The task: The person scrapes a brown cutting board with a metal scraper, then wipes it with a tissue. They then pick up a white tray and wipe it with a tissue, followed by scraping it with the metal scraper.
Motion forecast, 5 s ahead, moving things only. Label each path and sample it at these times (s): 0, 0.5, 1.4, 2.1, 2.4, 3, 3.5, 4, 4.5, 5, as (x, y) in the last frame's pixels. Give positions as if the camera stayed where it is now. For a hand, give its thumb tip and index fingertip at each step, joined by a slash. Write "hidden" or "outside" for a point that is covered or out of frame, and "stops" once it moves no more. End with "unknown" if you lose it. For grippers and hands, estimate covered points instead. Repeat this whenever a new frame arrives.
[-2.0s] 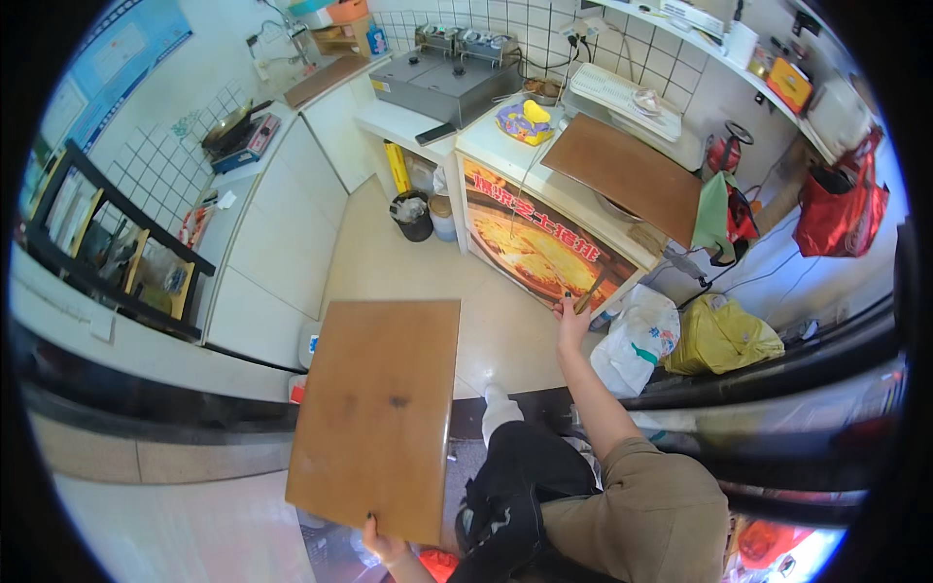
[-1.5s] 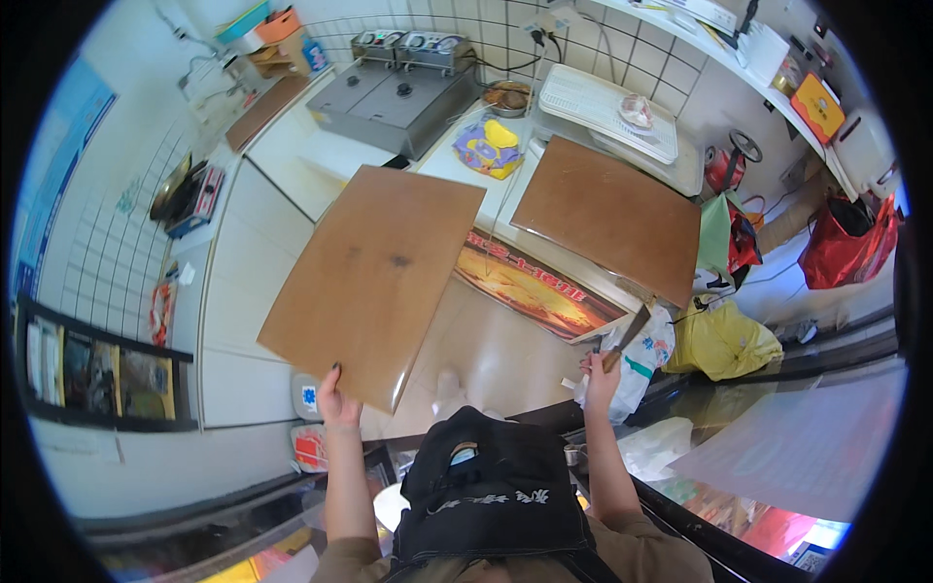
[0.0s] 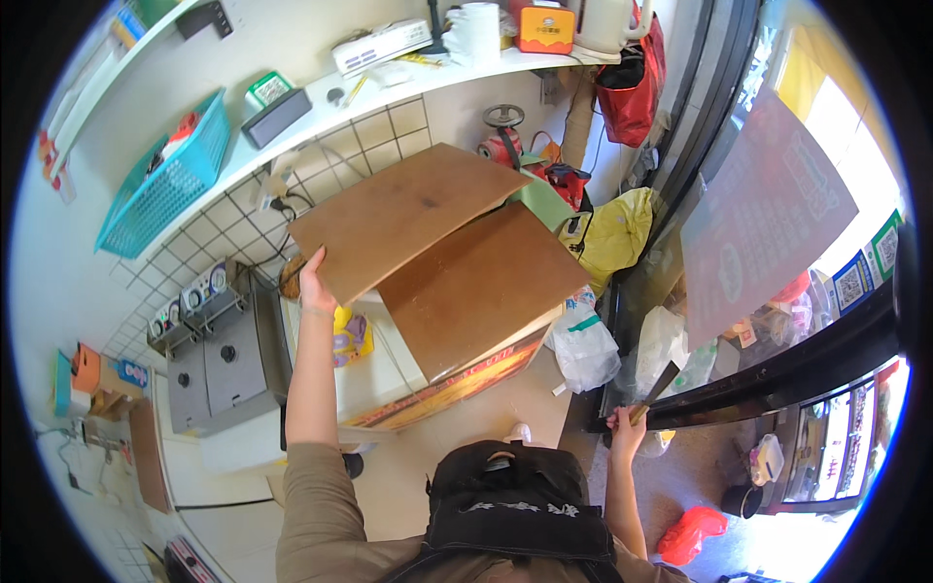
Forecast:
brown board with dark spots: (399, 216) (420, 210) (406, 189) (426, 196) (423, 201) (423, 201) (423, 201) hidden hidden hidden
glossy brown board: (481, 289) (481, 289) (481, 289) (481, 289) (489, 301) (510, 359) (590, 544) (672, 527) (722, 488) (675, 458)
metal scraper with wooden handle: (652, 395) (666, 388) (642, 370) (533, 345) (540, 328) (582, 408) outside outside outside (682, 552)
left hand: (319, 248)/(329, 239) (318, 234)/(327, 235) (316, 207)/(317, 209) (354, 207)/(364, 207) (343, 239)/(351, 230) (387, 388)/(413, 368) (505, 532)/(531, 525) (636, 518)/(644, 518) (716, 478)/(715, 480) (704, 468)/(693, 463)
right hand: (624, 405)/(626, 409) (639, 400)/(642, 403) (612, 387)/(614, 389) (509, 345)/(533, 338) (501, 335)/(515, 335) (530, 411)/(546, 411) outside outside (655, 582)/outside (682, 555)/(681, 552)

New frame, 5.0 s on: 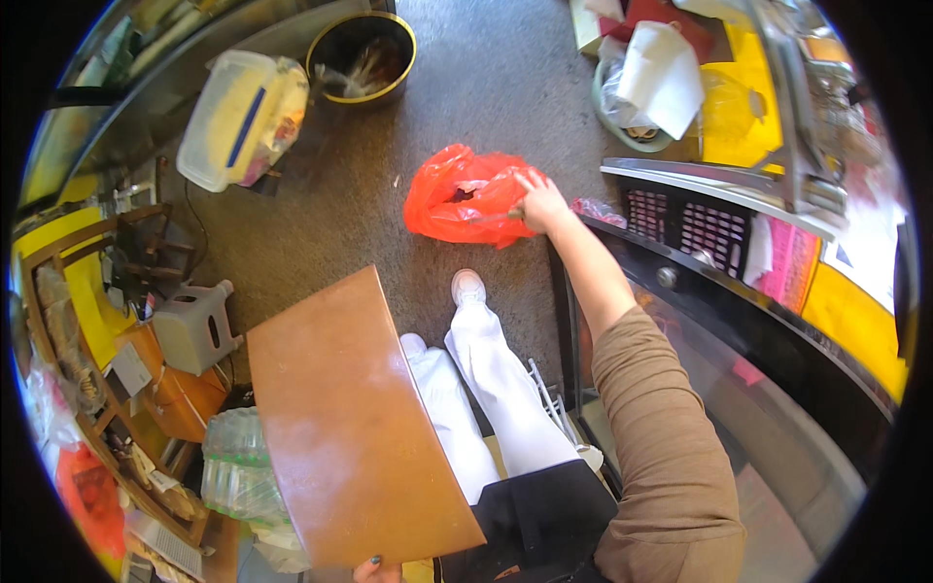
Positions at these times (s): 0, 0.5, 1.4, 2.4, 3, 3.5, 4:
glossy brown board: (350, 423) (356, 408) (450, 446) (486, 398) (506, 379) (491, 379) (489, 375)
metal scraper with wooden handle: (516, 213) (497, 317) (534, 499) (521, 321) (486, 337) (484, 350) (486, 327)
red plastic bag of scraps: (469, 197) (471, 225) (483, 212) stops
left hand: (370, 551)/(365, 526) (362, 544)/(352, 514) (434, 477)/(440, 455) (480, 463)/(478, 431) (504, 466)/(501, 442) (491, 471)/(487, 449) (488, 481)/(483, 458)
right hand: (526, 216)/(516, 209) (524, 317)/(520, 312) (548, 522)/(548, 506) (530, 336)/(532, 334) (497, 359)/(499, 357) (506, 367)/(505, 363) (509, 340)/(503, 336)

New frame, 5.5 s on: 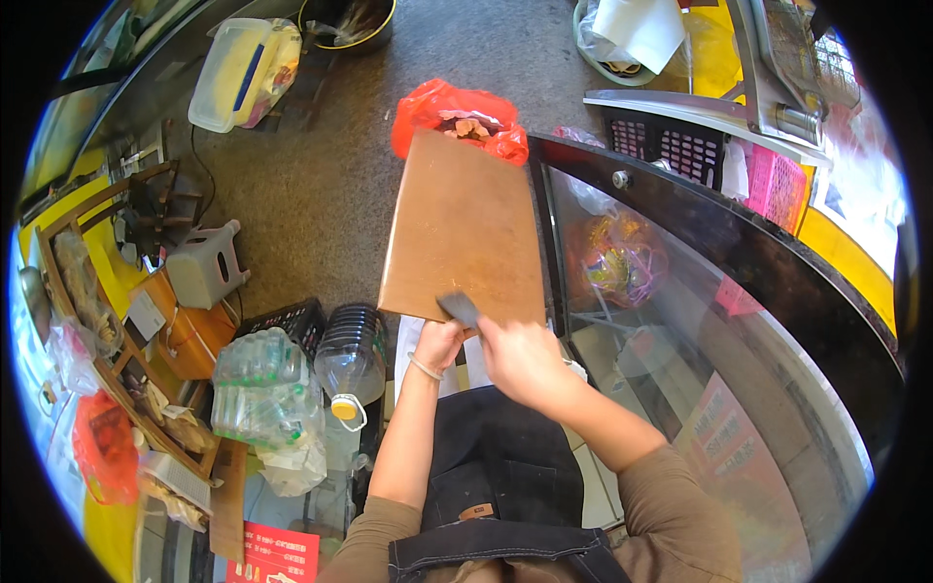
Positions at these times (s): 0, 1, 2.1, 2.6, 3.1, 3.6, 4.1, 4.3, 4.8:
glossy brown board: (464, 230) (440, 247) (455, 283) (447, 309) (489, 335) (562, 455) (545, 361) (549, 388) (561, 452)
metal scraper with wooden handle: (466, 315) (490, 221) hidden (466, 158) (471, 225) (485, 491) (467, 480) (456, 492) (474, 522)
left hand: (468, 314)/(469, 292) (443, 334)/(447, 313) (449, 384)/(449, 359) (414, 397)/(418, 371) (341, 301)/(359, 283) (479, 316)/(494, 320) (534, 258)/(529, 251) (539, 304)/(535, 297) (546, 364)/(545, 358)
right hand: (491, 341)/(493, 334) (504, 232)/(503, 230) (476, 162)/(479, 161) (476, 177)/(475, 174) (465, 249)/(468, 235) (483, 489)/(493, 487) (457, 486)/(459, 479) (453, 495)/(454, 490) (466, 525)/(469, 520)

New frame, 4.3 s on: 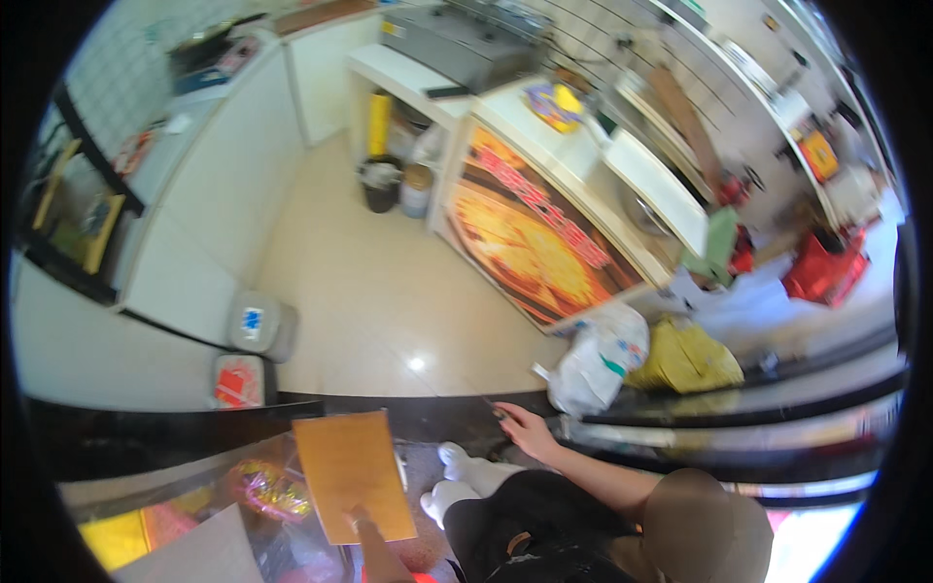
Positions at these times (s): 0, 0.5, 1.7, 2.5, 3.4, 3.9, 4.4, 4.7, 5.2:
brown board with pale edges: (324, 15) (324, 15) (324, 15) hidden (459, 183) (459, 405) outside outside outside
metal scraper with wooden handle: (497, 411) (499, 306) (409, 61) (388, 77) (376, 326) (234, 493) (266, 563) outside outside
left hand: (353, 501)/(354, 497) (348, 456)/(348, 453) (299, 42)/(301, 46) (333, 26)/(334, 26) (461, 74)/(474, 86) (568, 314)/(570, 343) (639, 544)/(609, 569) outside outside
right hand: (503, 423)/(498, 409) (513, 330)/(505, 315) (411, 63)/(410, 68) (378, 75)/(384, 81) (364, 300)/(380, 308) (257, 467)/(254, 478) (305, 546)/(290, 558) outside outside

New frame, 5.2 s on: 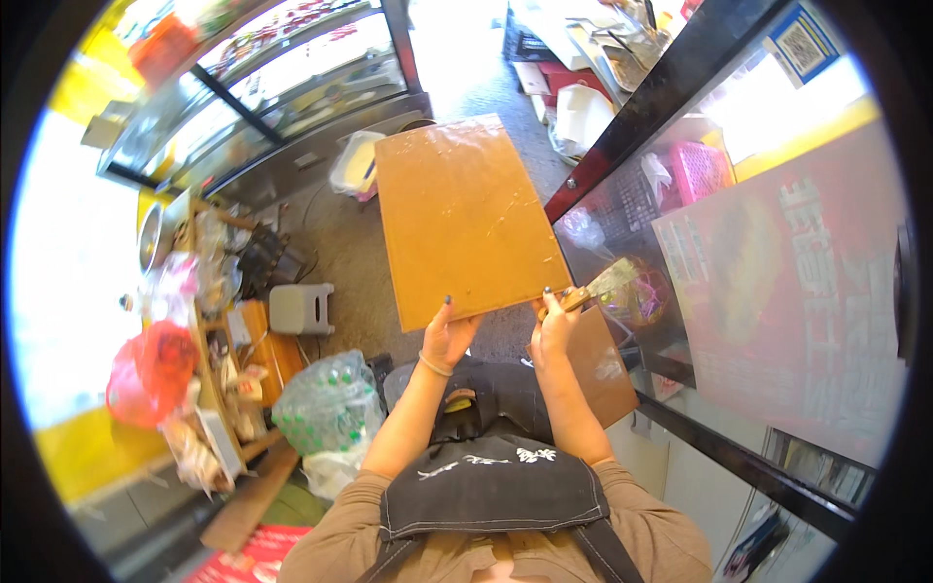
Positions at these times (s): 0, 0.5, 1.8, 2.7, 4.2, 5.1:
brown board with pale edges: (466, 222) (442, 213) (456, 216) (459, 212) (459, 232) (475, 240)
metal scraper with wooden handle: (595, 289) (515, 269) (499, 218) (501, 224) (479, 215) (469, 232)
left hand: (452, 305)/(463, 284) (425, 274)/(432, 268) (437, 274)/(440, 267) (442, 270)/(446, 264) (433, 291)/(435, 282) (449, 299)/(450, 292)
right hand: (546, 292)/(564, 284) (519, 291)/(528, 278) (508, 224)/(507, 226) (507, 237)/(508, 235) (484, 223)/(486, 228) (482, 234)/(481, 239)

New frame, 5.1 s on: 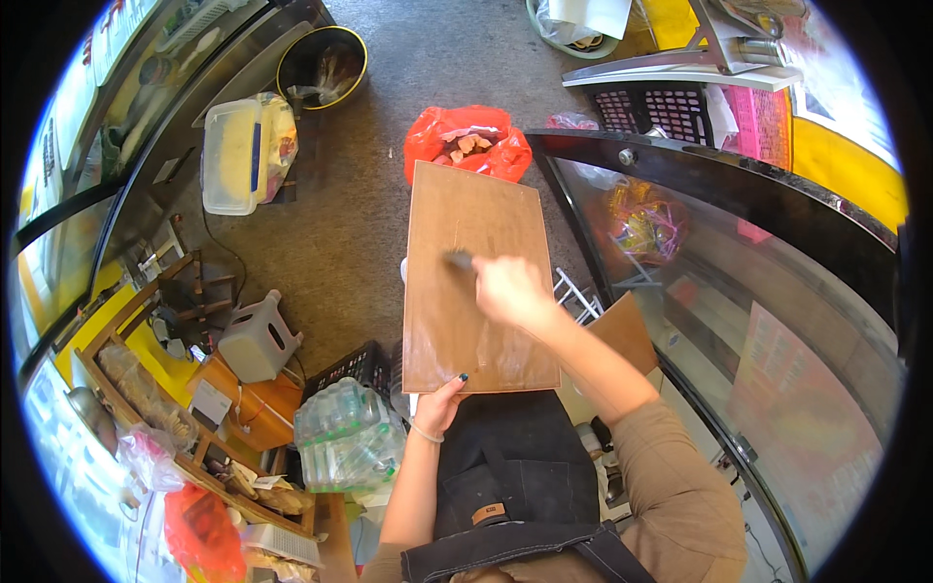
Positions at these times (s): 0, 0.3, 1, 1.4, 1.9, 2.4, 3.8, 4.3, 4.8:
brown board with pale edges: (478, 280) (483, 295) (485, 297) (475, 298) (472, 278) (467, 290) (479, 254) (499, 250) (487, 247)
metal scraper with wooden handle: (464, 261) (475, 182) (488, 195) (488, 177) (480, 223) (504, 251) (495, 308) (489, 277) (486, 335)
left hand: (462, 381)/(457, 357) (463, 398)/(458, 373) (464, 396)/(460, 374) (452, 399)/(448, 375) (456, 370)/(454, 347) (449, 384)/(445, 359) (468, 340)/(463, 316) (483, 341)/(474, 312) (482, 342)/(476, 321)
right hand: (488, 268)/(485, 266) (484, 195)/(488, 195) (501, 209)/(496, 207) (501, 195)/(500, 194) (491, 245)/(491, 241) (515, 273)/(515, 268) (522, 340)/(516, 318) (513, 314)/(508, 293) (520, 363)/(511, 340)

